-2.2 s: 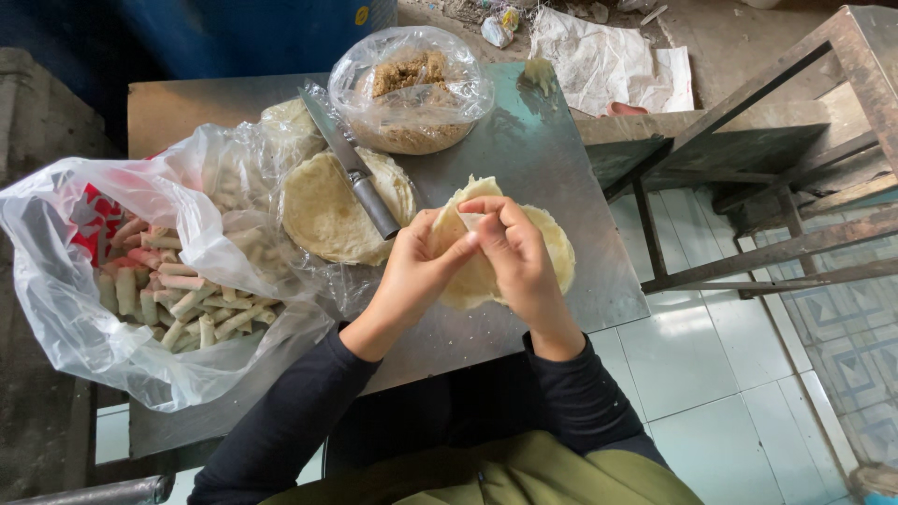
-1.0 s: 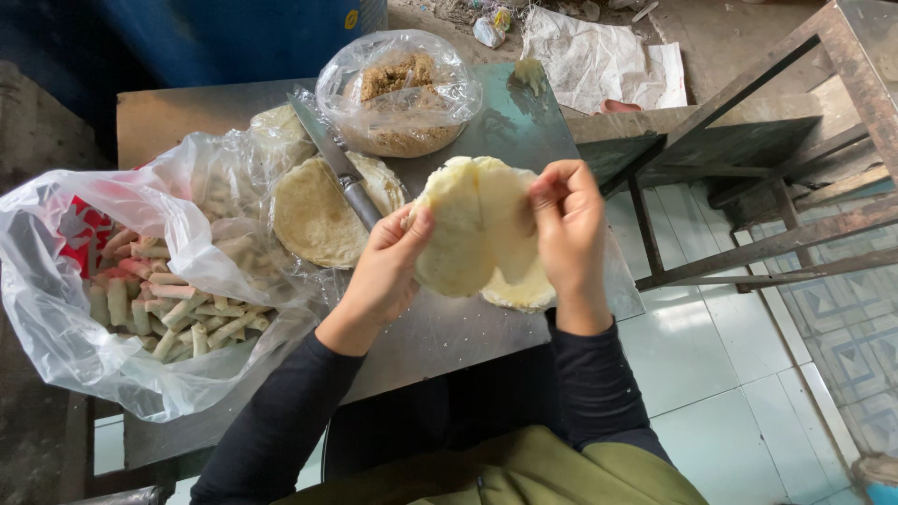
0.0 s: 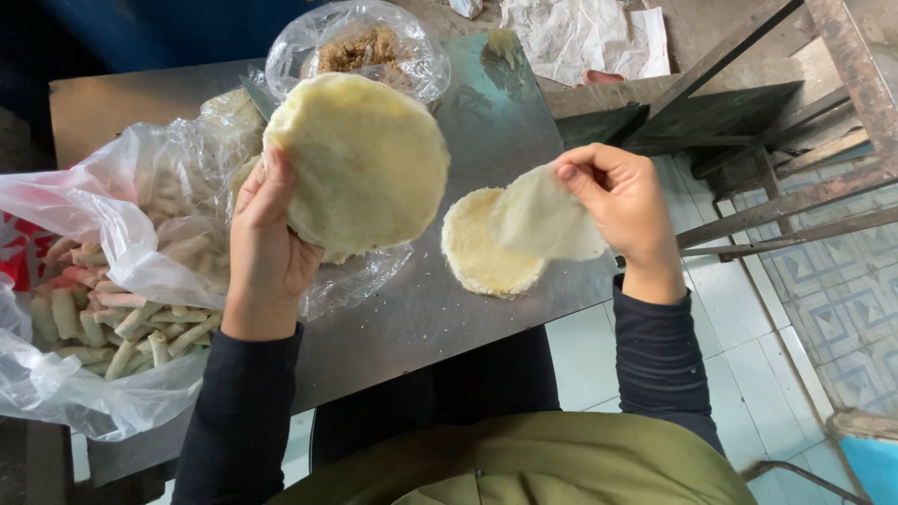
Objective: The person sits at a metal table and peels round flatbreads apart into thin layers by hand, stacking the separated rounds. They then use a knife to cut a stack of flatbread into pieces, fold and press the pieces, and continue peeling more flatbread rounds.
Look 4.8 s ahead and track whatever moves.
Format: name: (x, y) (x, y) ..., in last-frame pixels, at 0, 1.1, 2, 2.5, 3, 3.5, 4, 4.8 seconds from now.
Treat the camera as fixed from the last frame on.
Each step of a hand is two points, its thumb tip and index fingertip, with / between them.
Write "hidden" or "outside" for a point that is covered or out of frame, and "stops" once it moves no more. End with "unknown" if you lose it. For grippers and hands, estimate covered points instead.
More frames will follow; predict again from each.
small stack of round flatbreads: (358, 164) (415, 209) (448, 199) (352, 150) (384, 166) (448, 195) (443, 207) (445, 212)
thin round flatbread layer: (549, 215) (495, 248) (495, 248) (495, 248) hidden hidden hidden hidden
thin round flatbread layer: hidden hidden (525, 164) (588, 142) (495, 237) stops
left hand: (267, 153)/(308, 133) (343, 172)/(408, 173) (407, 214)/(427, 195) (316, 170)/(328, 145) (355, 183)/(365, 160) (439, 254)/(442, 191) (434, 237)/(438, 195) (443, 245)/(447, 216)
right hand: (559, 166)/(553, 167) (445, 285)/(441, 255) (575, 144)/(565, 131) (554, 177)/(551, 180) (502, 281)/(493, 273) (460, 271)/(469, 237) (442, 266)/(457, 232) (456, 245)/(461, 242)

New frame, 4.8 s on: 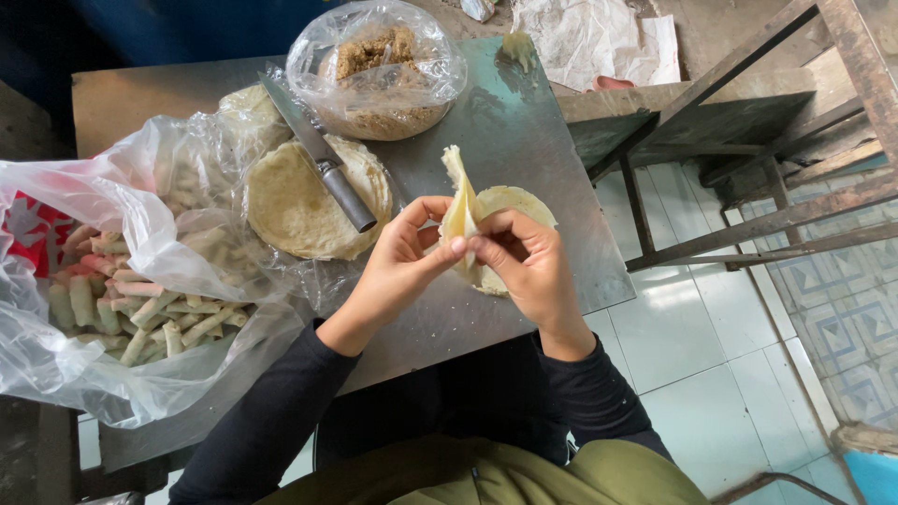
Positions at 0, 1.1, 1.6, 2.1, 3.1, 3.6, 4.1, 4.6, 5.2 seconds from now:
small stack of round flatbreads: (460, 210) (460, 224) (463, 221) (458, 221) (471, 214) (468, 208) (466, 222) (471, 233) (472, 233)
thin round flatbread layer: hidden hidden hidden hidden hidden hidden (504, 212) (524, 209) (525, 214)
left hand: (459, 242)/(462, 214) (448, 230)/(456, 228) (460, 242)/(462, 227) (456, 237)/(460, 233) (444, 238)/(453, 236) (465, 240)/(485, 227) (437, 221)/(463, 204) (448, 228)/(475, 216) (460, 237)/(480, 239)
right hand: (471, 243)/(475, 240) (480, 243)/(483, 232) (470, 254)/(479, 238) (463, 259)/(475, 244) (519, 222)/(502, 212) (466, 238)/(469, 214) (520, 202)/(510, 187) (507, 197)/(519, 193) (504, 196)/(513, 196)

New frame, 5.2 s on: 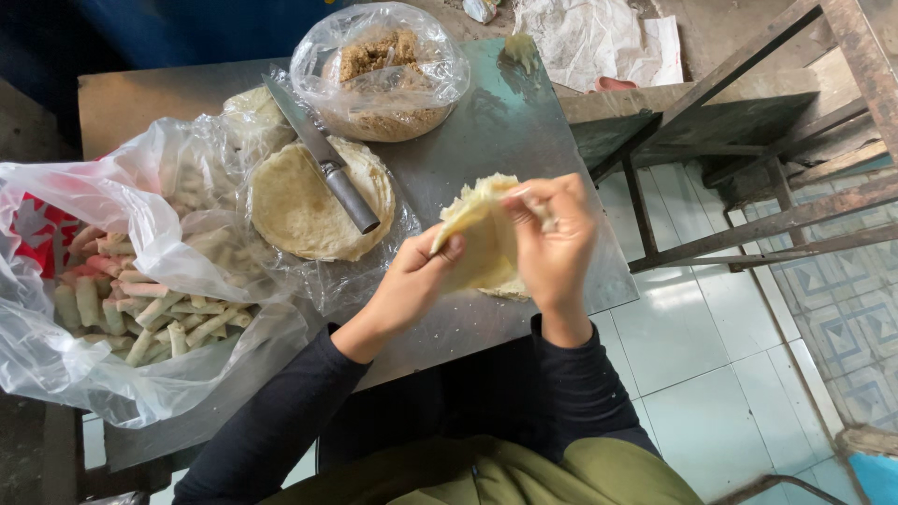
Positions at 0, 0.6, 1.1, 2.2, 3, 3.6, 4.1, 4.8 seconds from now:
small stack of round flatbreads: (474, 234) (419, 176) (376, 158) (473, 226) (482, 210) (480, 232) (468, 230) (474, 236)
thin round flatbread layer: (528, 215) (549, 170) (565, 151) (518, 245) stops
left hand: (462, 238)/(482, 240) (358, 175)/(396, 157) (321, 162)/(351, 136) (426, 213)/(479, 218) (453, 241)/(460, 235) (458, 235)/(473, 229) (456, 243)/(469, 227) (454, 235)/(470, 224)
right hand: (506, 197)/(515, 197) (613, 158)/(600, 155) (572, 197)/(566, 194) (448, 281)/(473, 232) (457, 281)/(473, 245) (479, 249)/(488, 229) (479, 265)/(487, 240) (508, 226)/(509, 227)

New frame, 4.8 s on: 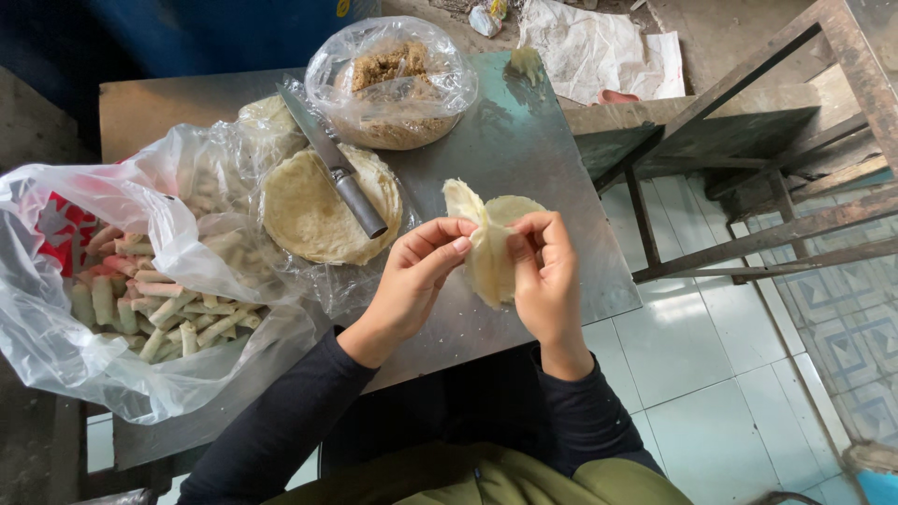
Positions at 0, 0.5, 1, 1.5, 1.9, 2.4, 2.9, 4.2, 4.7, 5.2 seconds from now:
small stack of round flatbreads: (481, 241) (473, 256) (467, 227) (387, 171) (401, 177) (406, 181) (410, 184) (429, 201) (470, 219) (471, 214)
thin round flatbread layer: hidden hidden (573, 202) (515, 236) (522, 240) (519, 243) (520, 245) stops
left hand: (462, 240)/(477, 229) (453, 238)/(485, 234) (422, 207)/(456, 197) (329, 168)/(365, 145) (346, 171)/(380, 149) (354, 174)/(389, 156) (362, 176)/(398, 158) (352, 190)/(431, 178) (448, 225)/(464, 216) (464, 242)/(473, 238)
right hand: (515, 232)/(515, 233) (474, 240)/(482, 218) (622, 169)/(609, 168) (517, 262)/(510, 250) (543, 279)/(517, 264) (546, 259)/(544, 248) (532, 228)/(531, 207) (501, 249)/(514, 216) (469, 254)/(484, 220) (474, 258)/(487, 228)

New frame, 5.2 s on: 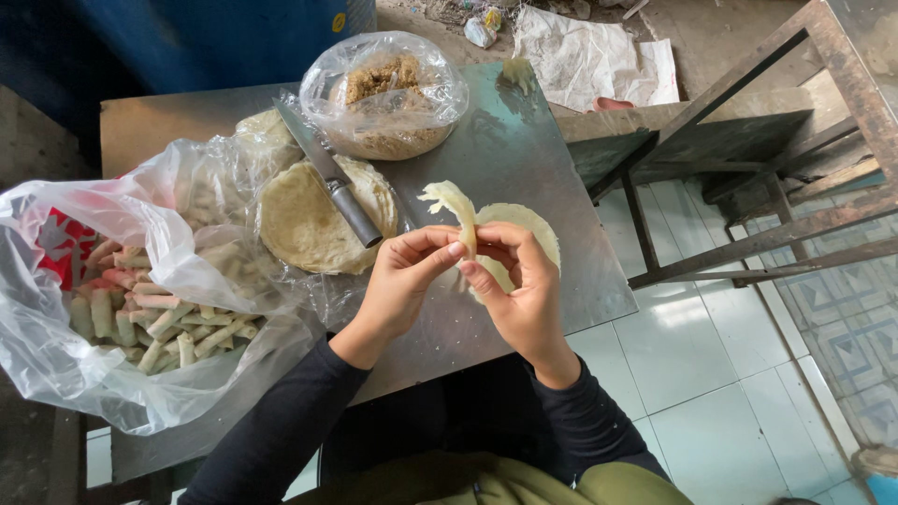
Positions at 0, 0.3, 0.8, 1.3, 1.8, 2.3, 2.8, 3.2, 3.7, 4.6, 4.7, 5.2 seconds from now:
small stack of round flatbreads: (462, 222) (455, 219) (460, 225) (475, 220) (463, 228) (466, 213) (460, 232) (443, 226) (453, 231) (442, 236) (440, 231) (426, 230)
left hand: (456, 249)/(464, 245) (450, 244)/(460, 247) (456, 248)/(464, 246) (445, 246)/(453, 244) (452, 245)/(456, 239) (453, 251)/(467, 231) (442, 237)/(463, 216) (416, 220)/(444, 212) (418, 226)/(451, 208) (408, 228)/(437, 198) (412, 235)/(442, 196) (420, 228)/(432, 211)
right hand: (465, 265)/(477, 235) (468, 255)/(474, 240) (466, 257)/(477, 238) (488, 239)/(483, 242) (473, 239)/(474, 238) (463, 243)/(469, 230) (477, 221)/(480, 212) (466, 230)/(462, 224) (505, 208)/(506, 205) (465, 231)/(465, 212) (440, 251)/(453, 217) (459, 227)/(463, 210)

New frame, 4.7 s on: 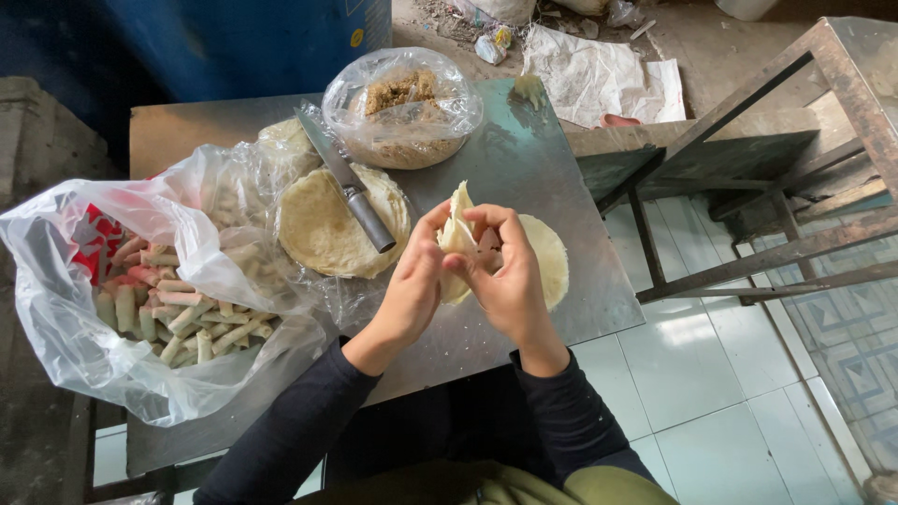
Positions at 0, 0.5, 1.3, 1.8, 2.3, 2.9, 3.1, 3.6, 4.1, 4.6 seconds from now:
small stack of round flatbreads: (456, 236) (442, 235) (458, 246) (455, 253) (449, 234) (380, 194) (389, 194) (403, 204) (416, 212) (438, 233)
thin round flatbread layer: hidden hidden hidden hidden (496, 217) (553, 212) (526, 253) (521, 258) stops
left hand: (429, 239)/(458, 203) (436, 232)/(448, 217) (438, 245)/(452, 223) (449, 230)/(476, 227) (415, 224)/(445, 205) (328, 182)/(367, 159) (339, 185)/(378, 162) (360, 190)/(398, 171) (372, 197)/(409, 177) (361, 220)/(442, 203)
right hand: (456, 255)/(468, 223) (475, 232)/(478, 216) (495, 215)/(489, 212) (466, 228)/(475, 217) (509, 211)/(503, 206) (553, 240)/(546, 231) (526, 283)/(518, 272) (515, 297)/(508, 279) (551, 243)/(563, 237) (478, 289)/(498, 267)

